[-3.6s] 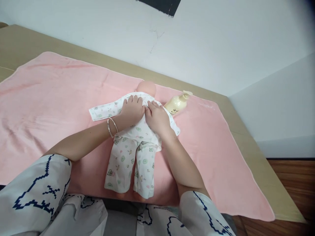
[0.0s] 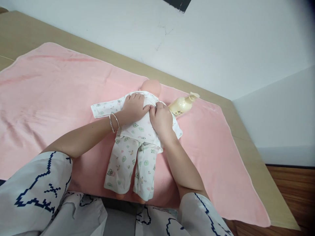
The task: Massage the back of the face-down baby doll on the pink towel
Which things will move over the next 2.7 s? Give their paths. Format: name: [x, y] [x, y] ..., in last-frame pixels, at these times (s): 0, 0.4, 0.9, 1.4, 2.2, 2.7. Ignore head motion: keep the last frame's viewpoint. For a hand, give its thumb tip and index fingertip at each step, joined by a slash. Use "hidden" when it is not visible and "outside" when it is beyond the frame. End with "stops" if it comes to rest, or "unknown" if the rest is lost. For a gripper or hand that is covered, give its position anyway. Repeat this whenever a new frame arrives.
left hand: [148, 105]/[144, 100] [148, 105]/[145, 100] [148, 108]/[145, 106] [147, 105]/[144, 100] [149, 105]/[143, 101] [149, 107]/[144, 106]

